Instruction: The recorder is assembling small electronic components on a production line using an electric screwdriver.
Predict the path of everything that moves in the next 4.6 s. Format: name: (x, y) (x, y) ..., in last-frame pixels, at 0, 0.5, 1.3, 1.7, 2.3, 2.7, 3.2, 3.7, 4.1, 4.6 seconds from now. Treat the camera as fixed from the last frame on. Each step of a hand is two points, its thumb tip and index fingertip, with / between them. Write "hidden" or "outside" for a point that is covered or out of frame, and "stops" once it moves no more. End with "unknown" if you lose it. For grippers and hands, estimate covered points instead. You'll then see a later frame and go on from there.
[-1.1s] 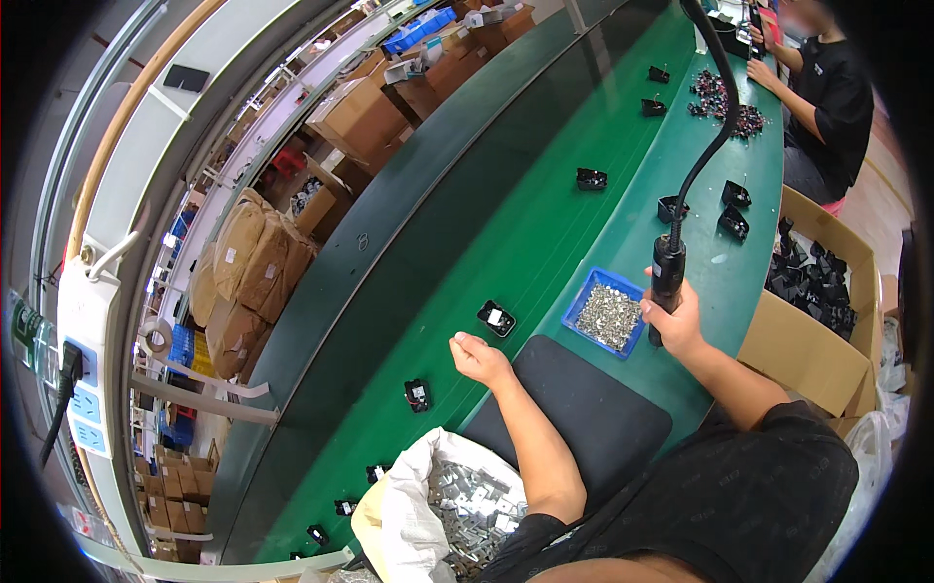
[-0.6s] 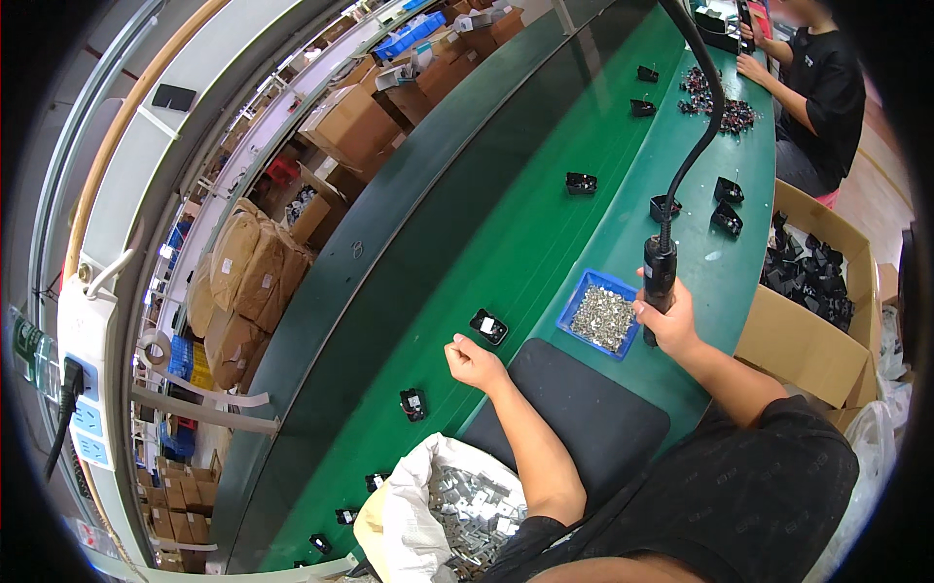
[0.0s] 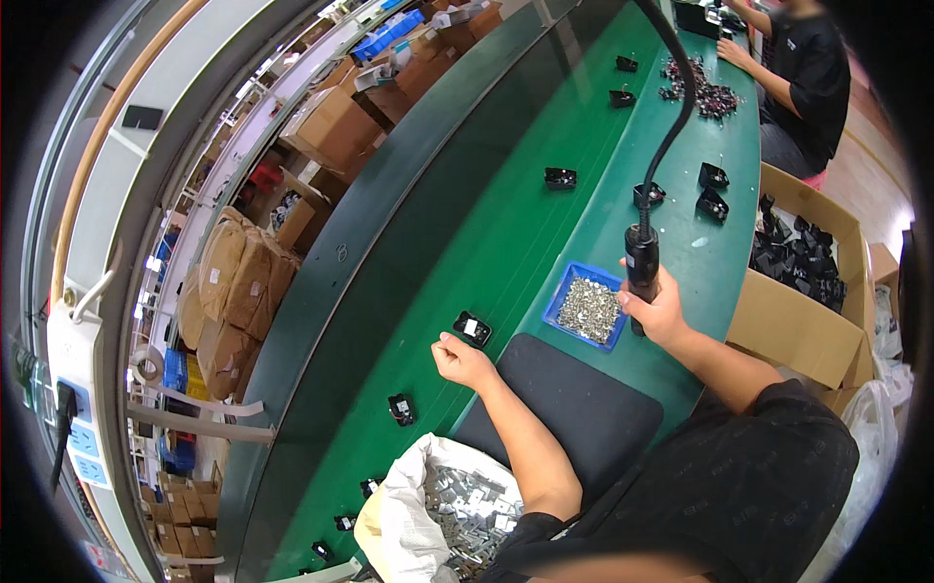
left hand: (441, 334)/(457, 351) (438, 336)/(455, 353) (438, 333)/(455, 351) (438, 338)/(456, 354) (433, 345)/(453, 358) (440, 340)/(456, 353) (489, 315)/(496, 331) (501, 306)/(506, 325) (505, 302)/(511, 322) (583, 287)/(576, 287)
right hand: (619, 299)/(623, 269) (612, 300)/(619, 269) (611, 301)/(616, 265) (613, 300)/(619, 270) (612, 300)/(619, 272) (616, 298)/(623, 271) (618, 298)/(622, 266) (626, 288)/(630, 256) (631, 284)/(632, 253) (626, 293)/(629, 262)

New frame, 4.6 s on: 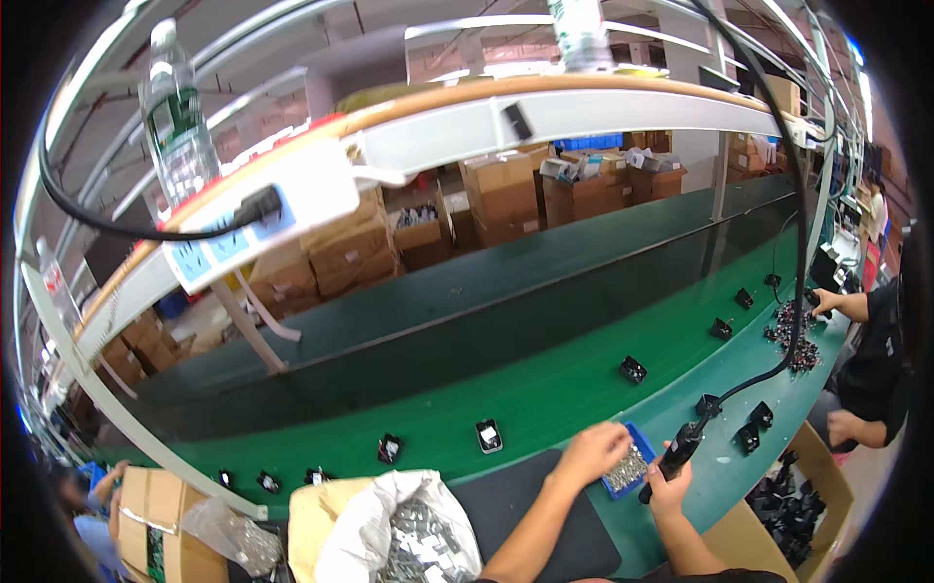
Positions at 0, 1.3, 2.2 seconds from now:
left hand: (627, 442)/(622, 440) (635, 463)/(636, 454) (633, 463)/(636, 451)

